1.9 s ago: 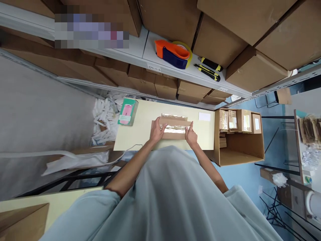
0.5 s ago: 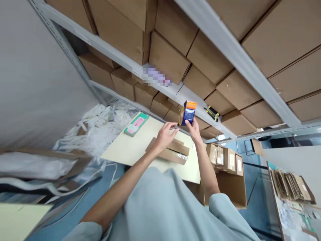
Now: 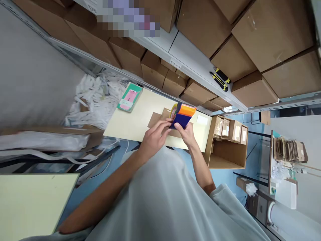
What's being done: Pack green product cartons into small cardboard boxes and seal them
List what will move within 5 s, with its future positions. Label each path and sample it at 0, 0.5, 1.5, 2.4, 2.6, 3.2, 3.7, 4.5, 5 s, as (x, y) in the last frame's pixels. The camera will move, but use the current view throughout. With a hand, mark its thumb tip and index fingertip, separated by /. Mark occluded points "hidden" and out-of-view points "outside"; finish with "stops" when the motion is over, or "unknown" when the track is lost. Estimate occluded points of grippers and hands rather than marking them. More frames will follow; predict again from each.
orange and blue tape dispenser: (183, 115) (176, 125) (181, 128) (181, 136) (186, 136) (182, 127) (180, 125) (199, 129) (208, 133)
left hand: (170, 129)/(172, 125) (170, 121)/(171, 117) (177, 122)/(178, 121) (171, 126)/(169, 129) (163, 124)/(162, 126) (154, 122)/(154, 123) (160, 121)/(158, 121) stops
right hand: (174, 124)/(170, 119) (172, 137)/(172, 126) (179, 139)/(180, 135) (183, 144)/(183, 143) (189, 143)/(189, 143) (183, 131)/(186, 132) (180, 129)/(186, 133) (199, 134)/(202, 137) (210, 138)/(210, 139)

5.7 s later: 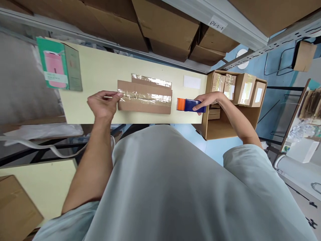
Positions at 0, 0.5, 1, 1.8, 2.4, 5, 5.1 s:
small cardboard box: (145, 96) (145, 96) (145, 96) (145, 96) (145, 96) (127, 89) (126, 87)
orange and blue tape dispenser: (191, 105) (192, 104) (183, 105) hidden outside stops
left hand: (124, 93)/(117, 96) (122, 94)/(119, 94) (123, 95)/(120, 94) outside (94, 58)/(83, 37) (79, 88)/(79, 81) (91, 89)/(90, 81)
right hand: (194, 114)/(199, 113) (187, 114)/(195, 111) (181, 112)/(184, 113) outside outside (151, 96)/(161, 92) unknown

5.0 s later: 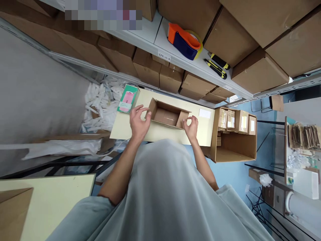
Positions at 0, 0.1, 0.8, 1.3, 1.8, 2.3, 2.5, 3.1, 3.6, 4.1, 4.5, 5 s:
small cardboard box: (168, 115) (169, 114) (168, 124) (166, 136) (100, 188) outside outside outside stops
left hand: (150, 113)/(148, 110) (154, 114)/(154, 110) (157, 130)/(152, 119) (151, 149)/(144, 144) (84, 210)/(70, 213) outside outside unknown

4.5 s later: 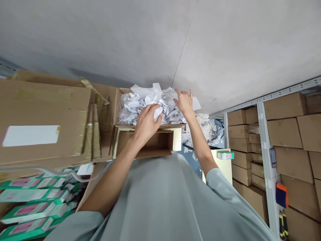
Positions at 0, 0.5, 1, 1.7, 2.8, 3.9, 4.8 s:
crumpled white paper: hidden hidden hidden (151, 115) (155, 121) (141, 145) (141, 145)
crumpled white paper: hidden hidden hidden hidden hidden (149, 124) (160, 145)
left hand: (160, 114)/(162, 106) (157, 115)/(159, 107) (161, 117)/(163, 110) (144, 118)/(145, 110) (147, 125)/(150, 119) (140, 124)/(138, 117) (155, 147)/(159, 142)
right hand: (175, 98)/(174, 91) (180, 101)/(177, 99) (172, 92)/(172, 88) (170, 97)/(167, 93) (163, 121)/(161, 120) (150, 124)/(150, 122) (164, 143)/(161, 139)

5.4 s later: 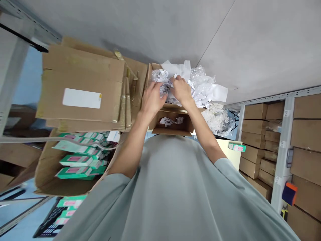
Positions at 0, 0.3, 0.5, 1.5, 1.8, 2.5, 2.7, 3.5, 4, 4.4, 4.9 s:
small cardboard box: (173, 123) (173, 123) (173, 123) (181, 131) (207, 153) (236, 183) (237, 177) stops
green and pink product carton: (237, 147) (237, 147) (237, 147) (237, 147) (237, 147) (237, 147) (237, 147) (242, 151) (251, 184) (235, 175) (229, 171)
crumpled white paper: (174, 79) (176, 86) (191, 100) (220, 173) (220, 173) (220, 173) (220, 173) (220, 173) hidden hidden hidden
left hand: (165, 94)/(165, 85) (165, 96)/(166, 87) (159, 104)/(159, 95) (161, 130)/(160, 129) (192, 146)/(190, 145) (236, 170)/(235, 168) (238, 165)/(236, 164) (240, 153)/(238, 150) (249, 175)/(253, 177) (235, 171)/(238, 172) (230, 168)/(230, 167)
right hand: (173, 85)/(171, 83) (175, 86)/(172, 85) (182, 98)/(180, 97) (200, 140)/(199, 142) (218, 166)/(215, 168) (234, 199)/(230, 199) (235, 194)/(231, 194) (248, 204)/(242, 202) (254, 196)/(264, 193) (234, 186)/(238, 181) (234, 181)/(232, 178)

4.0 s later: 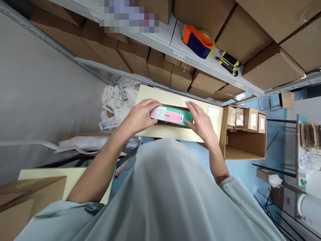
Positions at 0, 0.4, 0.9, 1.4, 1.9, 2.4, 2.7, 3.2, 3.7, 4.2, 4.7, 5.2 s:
small cardboard box: (173, 117) (173, 117) (173, 117) (172, 117) (168, 123) (73, 202) outside outside stops
left hand: (155, 119)/(163, 108) (164, 121)/(170, 112) (167, 121)/(169, 116) (151, 115)/(149, 115) (142, 129)/(144, 128) outside/(49, 236) outside outside outside outside outside outside
right hand: (184, 119)/(183, 102) (186, 122)/(182, 114) (183, 117)/(181, 118) (191, 124)/(191, 126) (189, 125)/(188, 127) (115, 167)/(122, 165) (53, 220)/(65, 212) outside outside outside outside outside

